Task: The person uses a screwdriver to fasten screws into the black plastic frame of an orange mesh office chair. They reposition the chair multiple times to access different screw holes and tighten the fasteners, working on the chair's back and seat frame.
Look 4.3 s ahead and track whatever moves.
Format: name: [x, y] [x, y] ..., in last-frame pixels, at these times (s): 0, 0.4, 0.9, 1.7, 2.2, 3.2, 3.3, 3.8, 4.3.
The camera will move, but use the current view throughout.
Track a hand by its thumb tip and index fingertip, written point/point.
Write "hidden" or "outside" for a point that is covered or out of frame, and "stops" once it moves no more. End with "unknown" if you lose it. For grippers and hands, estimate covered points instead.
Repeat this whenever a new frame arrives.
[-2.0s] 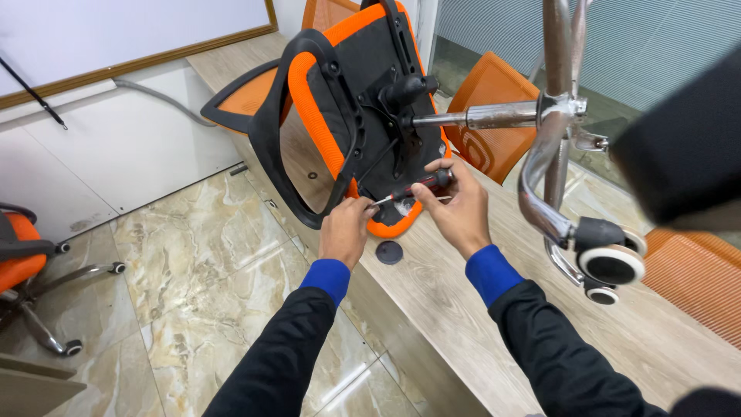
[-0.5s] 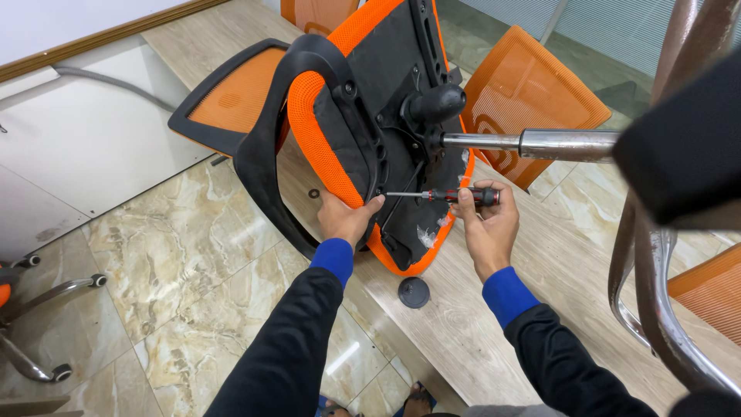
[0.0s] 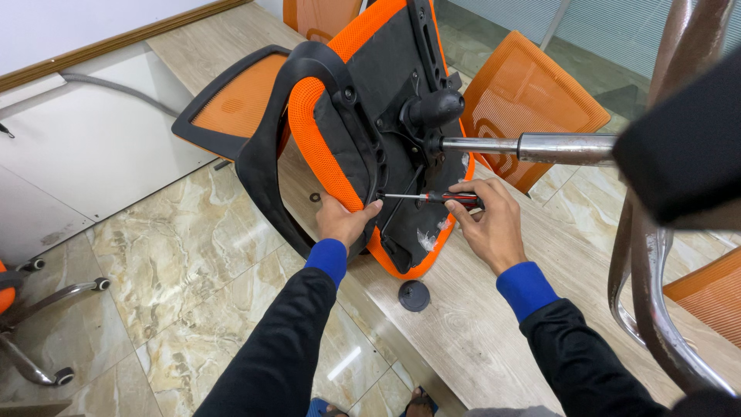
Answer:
red and black screwdriver: [438, 197] [435, 196] [433, 193] [431, 196] [430, 200] [408, 83] [407, 84] [404, 85] [406, 90]
orange mesh office chair with worn black underside: [388, 139] [387, 137] [386, 136] [382, 137] [380, 137] stops
left hand: [379, 205]/[337, 198] [378, 205]/[337, 195] [376, 207]/[340, 197] [375, 208]/[338, 198] [375, 208]/[338, 196] [324, 67]/[265, 75] [328, 72]/[269, 78] [329, 82]/[269, 73] [332, 88]/[272, 76]
right hand: [449, 203]/[455, 190] [442, 203]/[456, 194] [440, 191]/[453, 197] [439, 198]/[450, 198] [432, 212]/[442, 207] [423, 98]/[424, 75] [423, 98]/[423, 77] [419, 96]/[420, 78] [419, 85]/[429, 93]

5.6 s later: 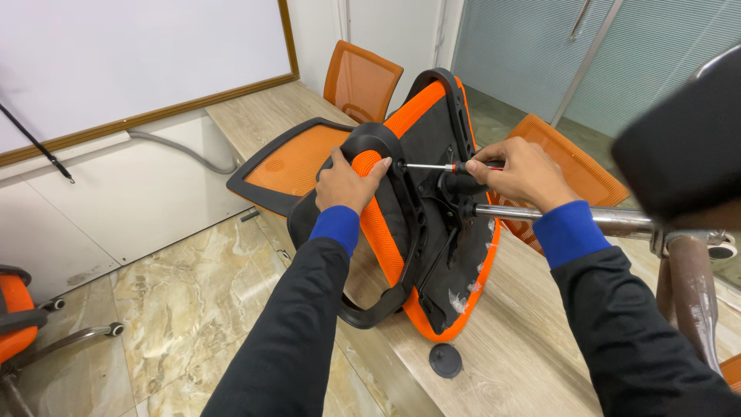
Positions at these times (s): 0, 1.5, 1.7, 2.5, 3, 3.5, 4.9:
red and black screwdriver: [459, 168] [472, 182] [468, 191] [468, 186] [470, 186] [475, 184] [511, 248]
orange mesh office chair with worn black underside: [428, 202] [415, 194] [415, 198] [425, 196] [426, 196] [426, 195] [428, 201]
left hand: [389, 163]/[333, 149] [380, 157]/[319, 145] [386, 161]/[329, 148] [386, 154]/[332, 153] [388, 156]/[345, 163] [387, 153]/[347, 164] [418, 246]/[401, 259]
right hand: [472, 170]/[476, 165] [482, 198]/[495, 185] [479, 203]/[489, 191] [480, 187]/[490, 186] [477, 183]/[495, 203] [483, 193]/[493, 183] [518, 259]/[525, 253]

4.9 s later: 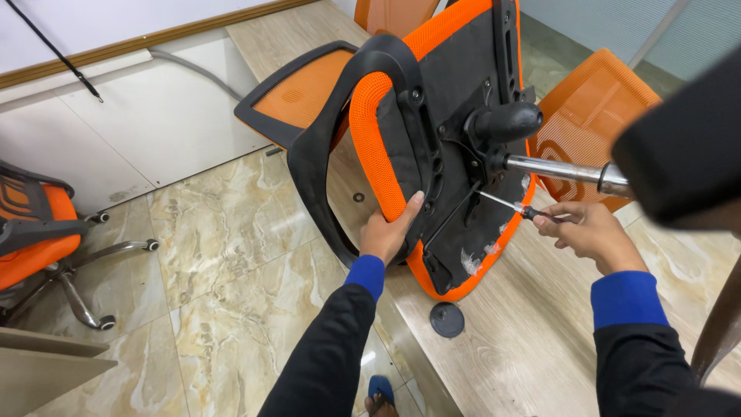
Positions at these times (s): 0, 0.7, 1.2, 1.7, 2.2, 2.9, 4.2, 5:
red and black screwdriver: [529, 213] [518, 237] [517, 236] [514, 234] [514, 237] [513, 235] [512, 236] [509, 243]
right hand: [535, 226]/[544, 221] [520, 246]/[531, 244] [519, 245]/[531, 242] [518, 242]/[529, 238] [517, 236]/[524, 246] [518, 240]/[530, 238] [513, 248]/[524, 237] [507, 256]/[518, 250]

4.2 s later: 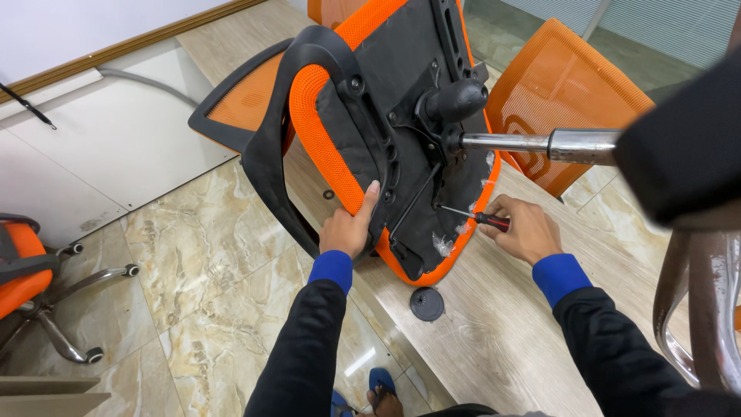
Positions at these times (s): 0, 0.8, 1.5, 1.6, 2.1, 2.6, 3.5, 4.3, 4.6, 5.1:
red and black screwdriver: [479, 218] [478, 225] [521, 166] [534, 141] [571, 81] [568, 84] [561, 78] [557, 78] [554, 68] [550, 73]
left hand: [376, 187]/[361, 213] [376, 188]/[362, 215] [380, 190]/[365, 208] [380, 192]/[366, 209] [377, 196]/[364, 205] [380, 201]/[363, 211] [380, 200]/[357, 227] [423, 185]/[419, 141] [412, 148]/[413, 122] [420, 107]/[418, 72]
right hand: [481, 230]/[491, 217] [478, 238]/[488, 230] [517, 184]/[538, 168] [539, 155]/[563, 141] [597, 68]/[645, 38] [609, 69]/[672, 48] [593, 69]/[645, 34] [576, 70]/[643, 25] [571, 53]/[636, 2] [560, 62]/[630, 23]

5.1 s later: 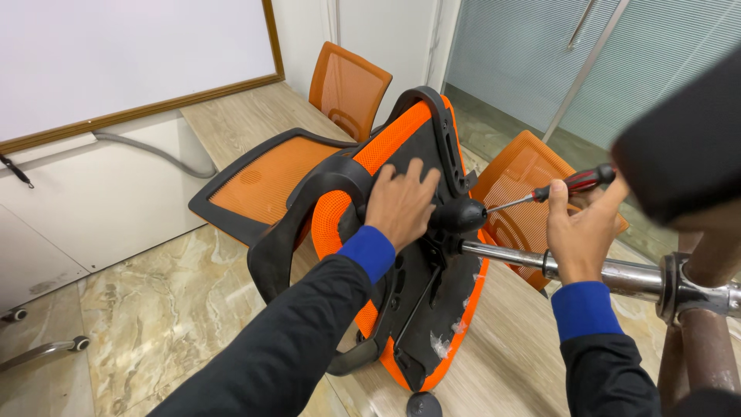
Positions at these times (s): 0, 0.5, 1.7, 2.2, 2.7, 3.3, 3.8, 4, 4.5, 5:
left hand: [428, 210]/[427, 181] [394, 171]/[361, 173] [395, 171]/[363, 171] [395, 172]/[363, 173] [396, 168]/[365, 168] [396, 159]/[368, 152] [392, 157]/[365, 149] [391, 159]/[364, 149] [391, 168]/[363, 137] [397, 182]/[374, 137]
right hand: [557, 184]/[617, 160] [557, 178]/[613, 158] [567, 193]/[607, 180] [561, 171]/[606, 141] [550, 173]/[595, 137] [569, 187]/[622, 146] [560, 191]/[613, 166] [565, 194]/[615, 159] [551, 179]/[597, 150] [564, 184]/[623, 162]

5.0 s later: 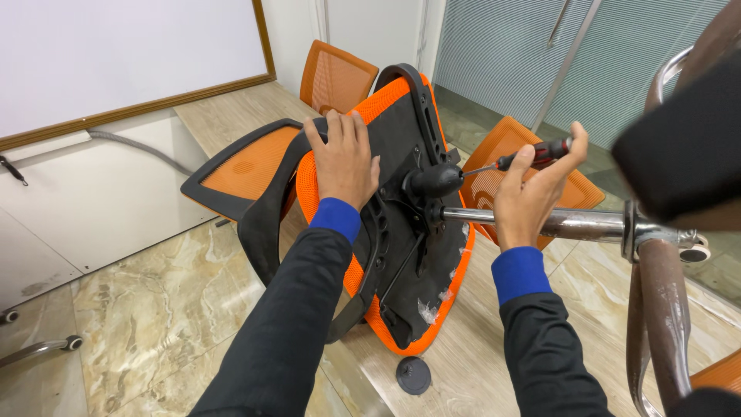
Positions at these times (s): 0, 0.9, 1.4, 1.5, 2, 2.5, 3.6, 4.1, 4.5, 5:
red and black screwdriver: [515, 161] [506, 153] [514, 153] [510, 153] [513, 156] [504, 152] [513, 156] [506, 151] stops
left hand: [376, 157]/[351, 113] [364, 236]/[381, 223] [371, 230]/[385, 217] [372, 227]/[383, 218] [371, 228]/[382, 218] [376, 223]/[383, 217] [369, 233]/[383, 218] [367, 232]/[383, 218] [378, 221]/[386, 217] [366, 240]/[384, 221]
right hand: [527, 149]/[577, 122] [518, 150]/[560, 115] [529, 150]/[574, 111] [525, 144]/[564, 109] [527, 150]/[570, 113] [517, 138]/[555, 102] [526, 145]/[568, 109] [515, 144]/[550, 111] [510, 138]/[550, 106] [530, 139]/[564, 99]

